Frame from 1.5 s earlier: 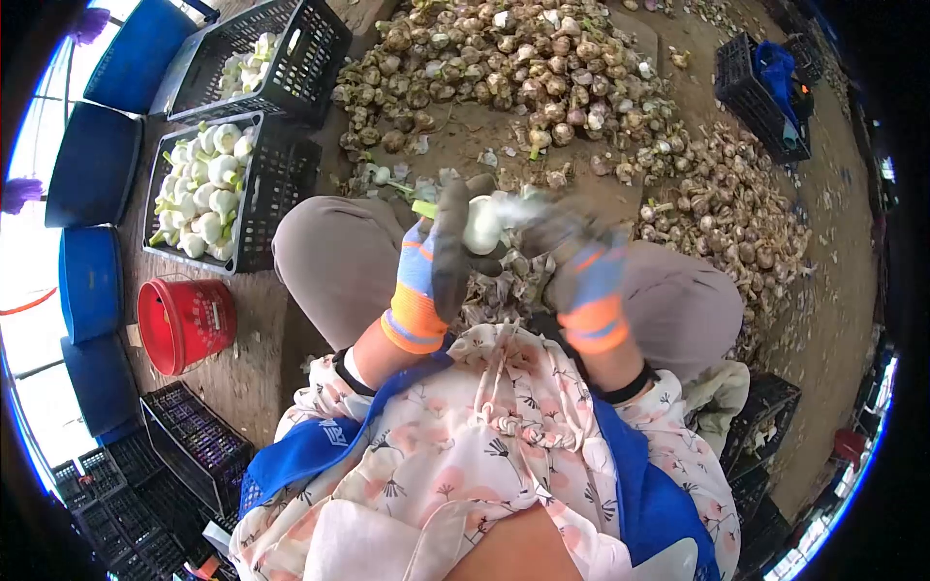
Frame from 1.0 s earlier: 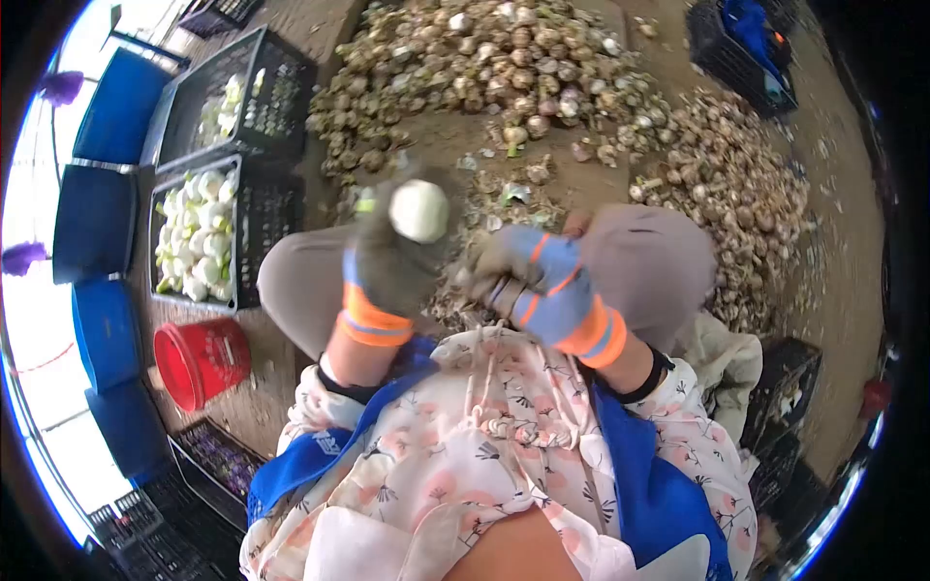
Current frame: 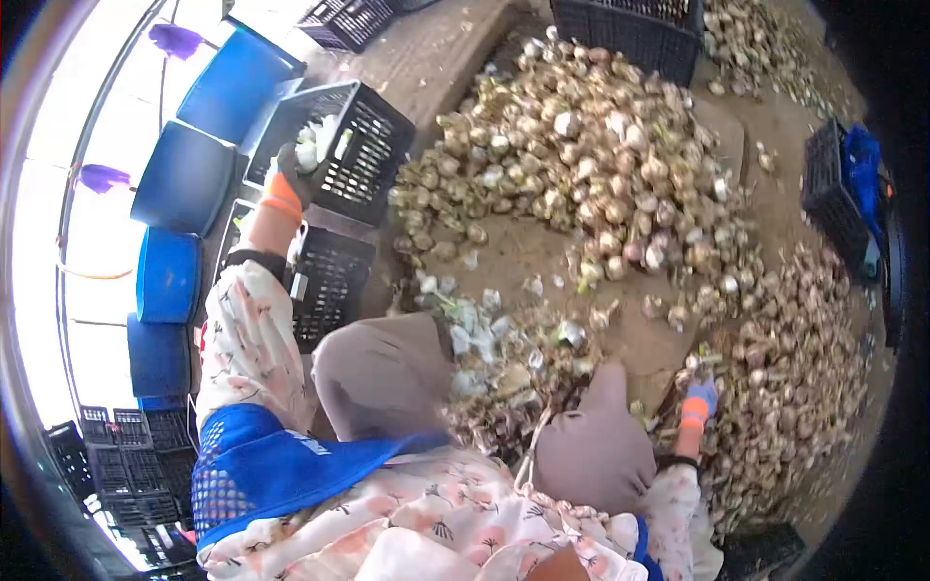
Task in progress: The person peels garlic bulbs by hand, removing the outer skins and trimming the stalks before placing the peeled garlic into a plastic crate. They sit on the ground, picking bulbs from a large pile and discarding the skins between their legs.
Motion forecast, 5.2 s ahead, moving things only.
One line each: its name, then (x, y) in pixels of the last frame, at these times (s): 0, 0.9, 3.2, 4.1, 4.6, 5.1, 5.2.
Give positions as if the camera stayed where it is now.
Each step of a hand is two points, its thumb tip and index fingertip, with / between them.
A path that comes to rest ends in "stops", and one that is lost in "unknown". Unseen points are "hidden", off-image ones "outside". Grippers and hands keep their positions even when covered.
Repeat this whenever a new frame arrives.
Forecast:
garlic bulb with green stalk: hidden (407, 549) (402, 482) (375, 491) (379, 499) (369, 505) (365, 510)
small trimming knife: hidden hidden (404, 510) (401, 518) (399, 523) (414, 512) (429, 514)
left hand: (290, 147)/(300, 143) (424, 561)/(406, 537) (398, 466)/(418, 458) (348, 470)/(383, 439) (357, 486)/(383, 460) (354, 496)/(382, 465) (338, 494)/(379, 463)
right hand: (694, 377)/(700, 374) (412, 558)/(425, 535) (413, 511)/(414, 501) (389, 525)/(412, 491) (388, 516)/(405, 491) (409, 512)/(417, 496) (418, 516)/(423, 499)

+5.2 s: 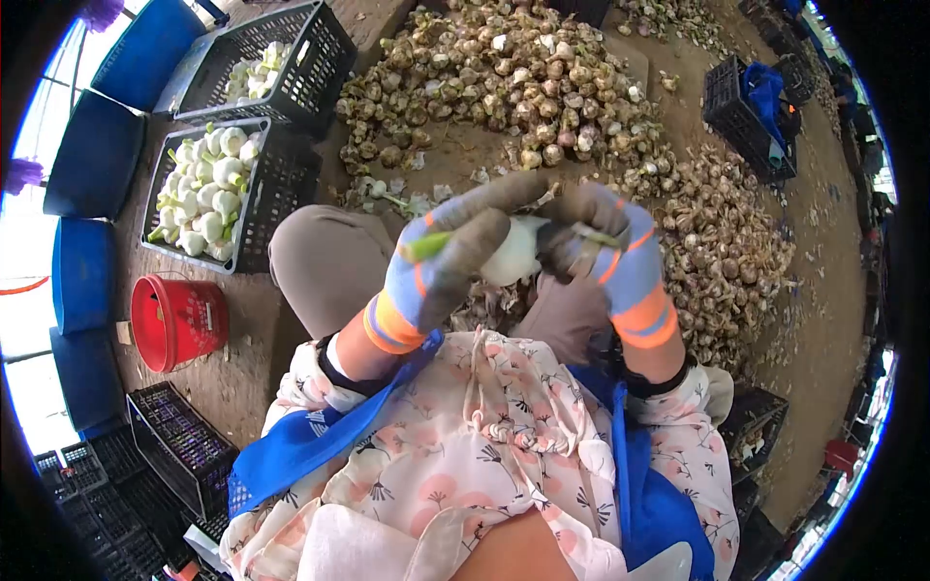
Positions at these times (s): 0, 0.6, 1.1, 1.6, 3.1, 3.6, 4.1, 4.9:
garlic bulb with green stalk: (509, 250) (571, 104) (383, 130) hidden hidden hidden hidden hidden
garlic bulb with green stalk: hidden hidden (614, 187) (577, 158) (550, 205) (571, 185) (549, 171) (560, 186)
small trimming knife: (570, 232) hidden hidden hidden hidden hidden hidden (601, 156)
left hand: (490, 214)/(514, 178) (554, 69)/(575, 62) (384, 111)/(397, 114) (599, 135)/(592, 122) (572, 139)/(590, 168) (602, 155)/(593, 135) (557, 105)/(592, 125) (581, 137)/(580, 138)
right hand: (558, 243)/(556, 219) (596, 140)/(596, 111) (607, 205)/(617, 192) (603, 148)/(614, 128) (597, 168)/(596, 150) (619, 162)/(614, 158) (614, 195)/(605, 190) (603, 160)/(599, 158)

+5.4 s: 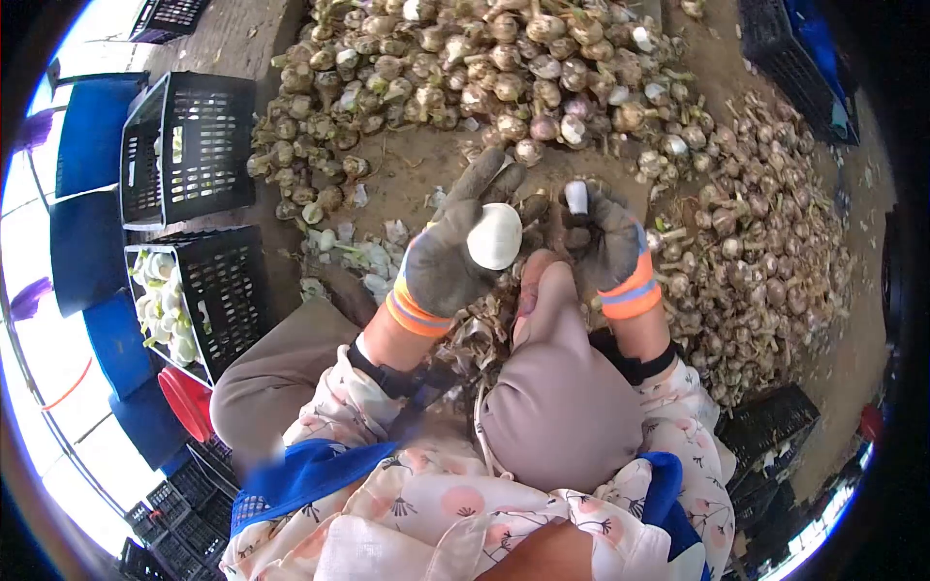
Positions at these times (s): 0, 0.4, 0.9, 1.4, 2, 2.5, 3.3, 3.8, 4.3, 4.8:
garlic bulb with green stalk: (494, 235) (232, 158) hidden hidden hidden hidden hidden hidden hidden hidden
small garlic bulb: hidden hidden hidden (576, 180) (544, 245) (557, 236) (534, 244) (529, 251) (519, 226) (482, 223)
left hand: (467, 206)/(497, 158) (217, 155)/(234, 144) (405, 154)/(426, 158) (585, 217)/(575, 131) (529, 206)/(570, 242) (543, 211)/(564, 241) (522, 227)/(545, 202) (529, 242)/(543, 216) (501, 204)/(511, 188) (487, 187)/(516, 173)
right hand: (583, 213)/(566, 195) (527, 261)/(530, 221) (622, 169)/(641, 161) (607, 160)/(596, 157) (569, 258)/(566, 246) (605, 243)/(594, 233) (539, 260)/(530, 238) (548, 274)/(544, 251) (534, 250)/(538, 230) (570, 239)/(555, 226)

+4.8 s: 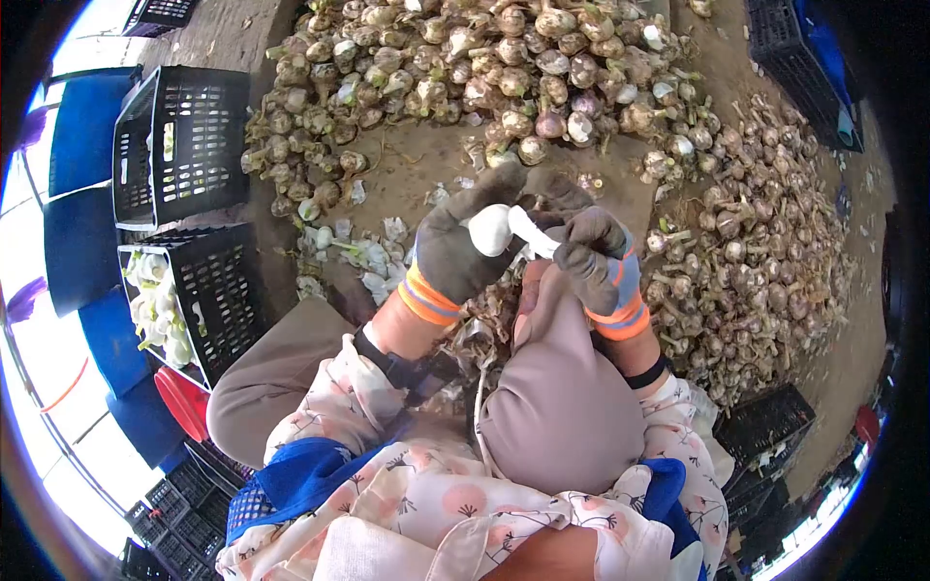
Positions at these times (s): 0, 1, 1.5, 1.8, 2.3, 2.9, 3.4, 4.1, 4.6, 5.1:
white garlic bulb with pale stalk: (580, 128) (580, 128) (577, 124) (575, 140) (468, 578) outside (326, 551) (324, 522) (333, 523) (339, 502)
left hand: (497, 192)/(527, 177) (263, 139)/(299, 132) (479, 158)/(489, 162) (523, 152)/(545, 153) (475, 578)/(472, 496) outside/(320, 580) (328, 575)/(351, 552) (263, 509)/(336, 491) (308, 507)/(331, 484) (288, 492)/(326, 460)
right hand: (585, 252)/(568, 235) (599, 184)/(607, 180) (574, 148)/(601, 121) (579, 159)/(593, 129) outside/(526, 568) outside (378, 562)/(374, 557) (398, 491)/(413, 457) (345, 540)/(346, 524) (347, 543)/(333, 528)

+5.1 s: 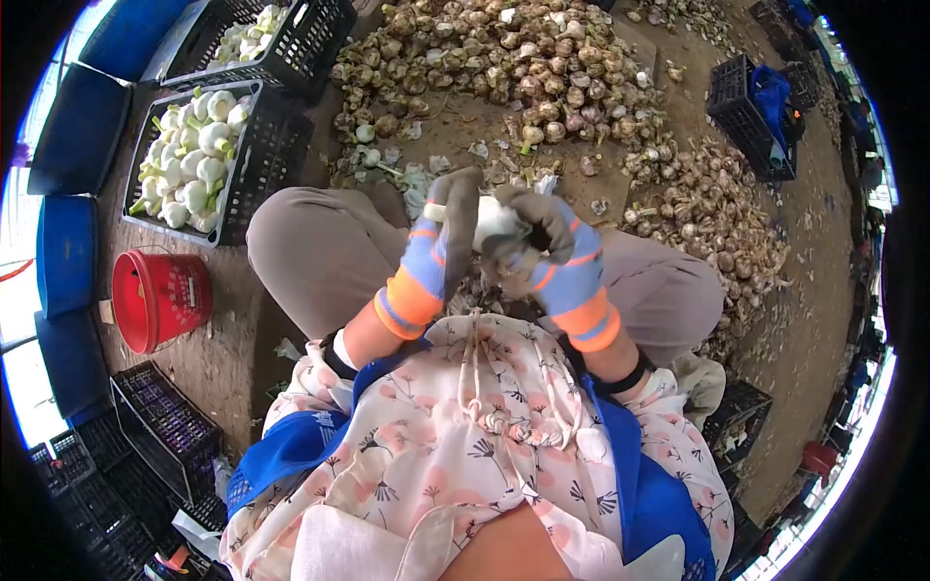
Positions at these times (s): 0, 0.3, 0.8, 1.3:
white garlic bulb with pale stalk: (491, 222) (459, 206) (445, 222) (322, 90)
left hand: (459, 179)/(487, 179) (430, 168)/(484, 181) (416, 178)/(468, 148) (275, 75)/(326, 70)
right hand: (514, 247)/(511, 212) (553, 203)/(545, 208) (533, 211)/(522, 194) (665, 219)/(666, 172)

